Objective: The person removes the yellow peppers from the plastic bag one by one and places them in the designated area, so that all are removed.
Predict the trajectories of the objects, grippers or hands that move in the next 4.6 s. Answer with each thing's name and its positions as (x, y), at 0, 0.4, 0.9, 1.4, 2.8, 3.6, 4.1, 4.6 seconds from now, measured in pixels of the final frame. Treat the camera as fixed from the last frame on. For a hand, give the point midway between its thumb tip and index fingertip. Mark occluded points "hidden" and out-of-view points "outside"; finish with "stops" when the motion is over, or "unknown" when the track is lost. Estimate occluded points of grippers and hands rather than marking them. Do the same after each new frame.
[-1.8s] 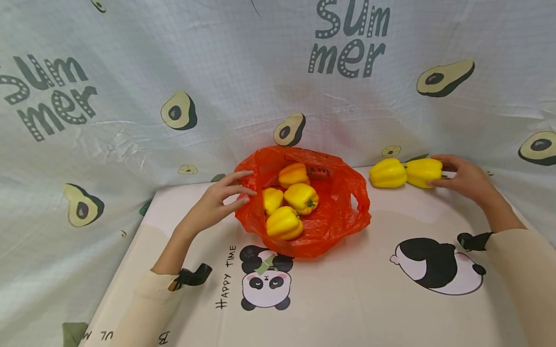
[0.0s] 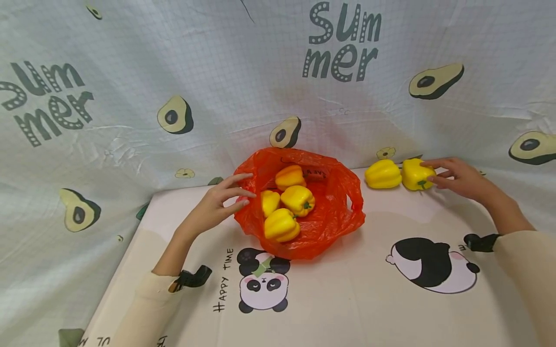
right hand: (420, 173) (417, 172) (404, 158) (380, 168) (306, 216) (286, 220) (281, 218) (277, 221)

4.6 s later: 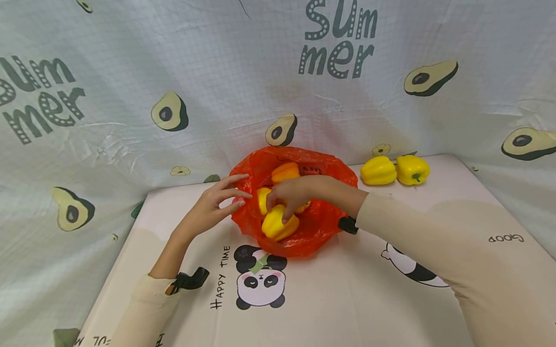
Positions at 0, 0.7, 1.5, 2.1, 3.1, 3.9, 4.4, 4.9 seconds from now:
yellow bell pepper: (280, 223) (283, 210) (311, 194) (322, 188) (345, 180) (367, 173) (383, 172) (401, 171)
right hand: (273, 219) (277, 209) (311, 191) (319, 188) (341, 182) (362, 172) (380, 172) (397, 170)

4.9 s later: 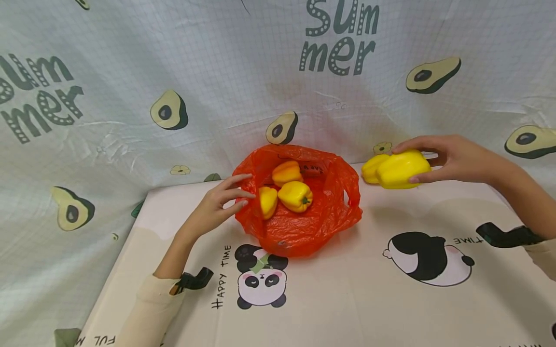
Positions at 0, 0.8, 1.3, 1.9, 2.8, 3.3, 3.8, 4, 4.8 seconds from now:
yellow bell pepper: (403, 170) (422, 163) (434, 161) (440, 157) (456, 149) (459, 148) (459, 149) (455, 154) (446, 160)
right hand: (399, 168) (416, 161) (429, 158) (436, 153) (452, 142) (459, 141) (461, 144) (457, 147) (445, 154)

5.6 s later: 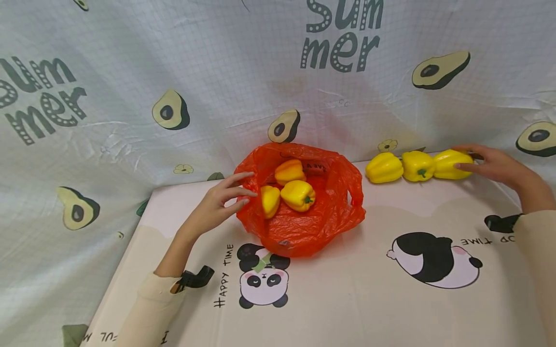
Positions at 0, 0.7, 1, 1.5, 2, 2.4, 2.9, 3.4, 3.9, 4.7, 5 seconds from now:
right hand: (450, 158) (429, 146) (402, 160) (365, 177) (336, 186) (301, 192) (279, 197) (269, 192) (262, 200) (262, 201) (264, 197)

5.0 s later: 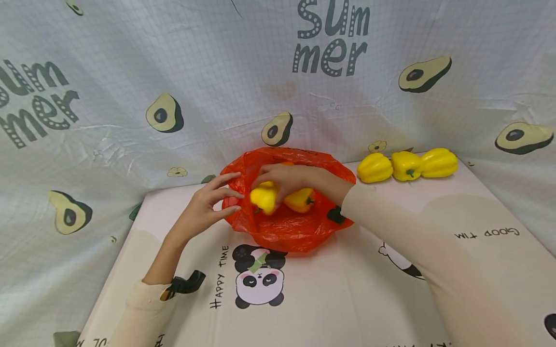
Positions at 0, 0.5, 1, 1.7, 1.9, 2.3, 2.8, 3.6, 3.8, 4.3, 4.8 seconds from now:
yellow bell pepper: (264, 199) (266, 198) (271, 198) (285, 198) (292, 198) (301, 196) (303, 196) (323, 187) (327, 186) (337, 179) (350, 173)
right hand: (259, 199) (261, 199) (266, 200) (280, 200) (286, 200) (296, 199) (301, 197) (318, 188) (321, 187) (334, 179) (347, 173)

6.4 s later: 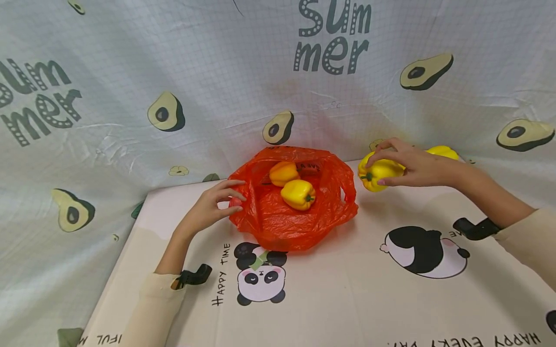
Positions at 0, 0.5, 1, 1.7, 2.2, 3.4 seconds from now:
yellow bell pepper: (382, 173) (384, 173) (383, 183) (382, 190) stops
right hand: (371, 178) (374, 178) (374, 188) (372, 194) (373, 188) (376, 188)

